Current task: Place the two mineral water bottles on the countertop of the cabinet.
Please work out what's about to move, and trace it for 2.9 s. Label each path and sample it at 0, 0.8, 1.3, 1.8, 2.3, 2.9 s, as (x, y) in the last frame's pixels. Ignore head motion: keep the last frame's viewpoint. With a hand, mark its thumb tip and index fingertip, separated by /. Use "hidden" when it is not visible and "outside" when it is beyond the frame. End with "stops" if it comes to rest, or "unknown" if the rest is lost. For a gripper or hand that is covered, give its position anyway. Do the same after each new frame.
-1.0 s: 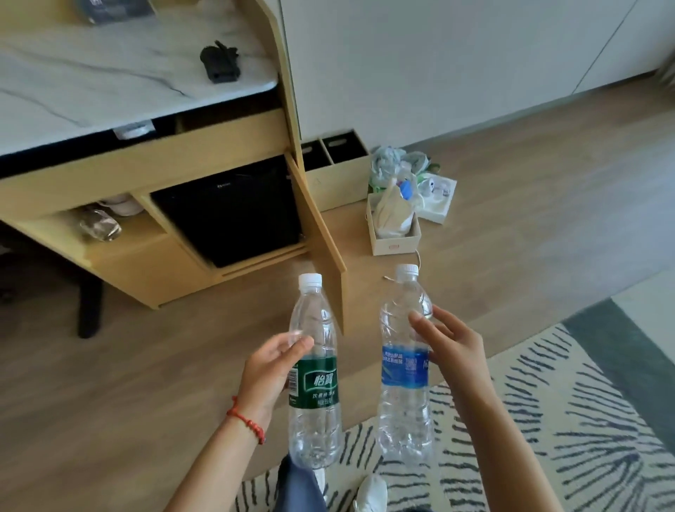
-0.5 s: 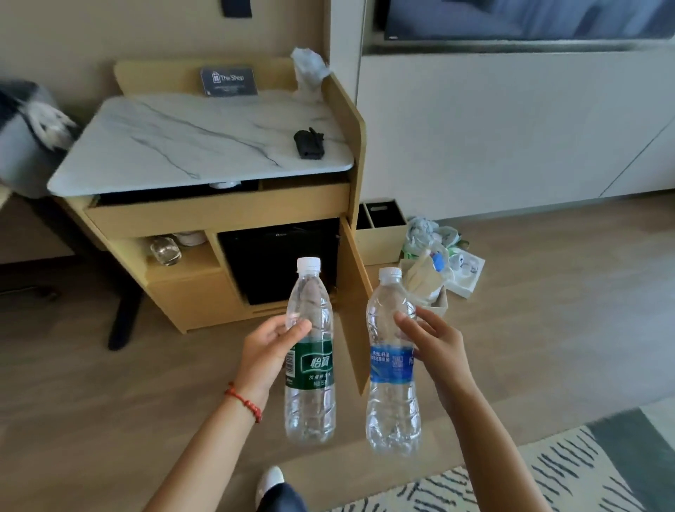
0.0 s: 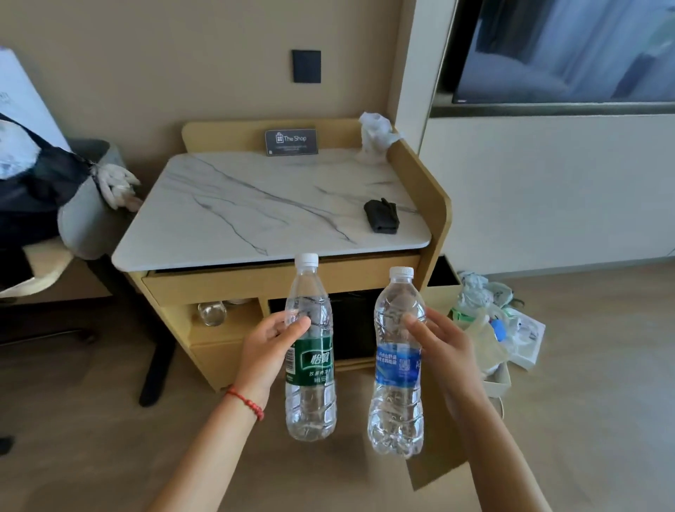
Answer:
clear water bottle with green label: (309, 352) (329, 185) (337, 138) (354, 137) stops
clear water bottle with blue label: (398, 364) (378, 180) (373, 131) (380, 124) (381, 130) (380, 130)
left hand: (309, 321)/(308, 316) (328, 165)/(320, 169) (339, 126)/(332, 128) (355, 144)/(348, 127) (360, 143)/(350, 131) (358, 148)/(345, 134)
right hand: (407, 320)/(407, 308) (381, 151)/(381, 150) (377, 119)/(384, 107) (380, 125)/(391, 112) (378, 130)/(391, 123) (375, 136)/(394, 124)

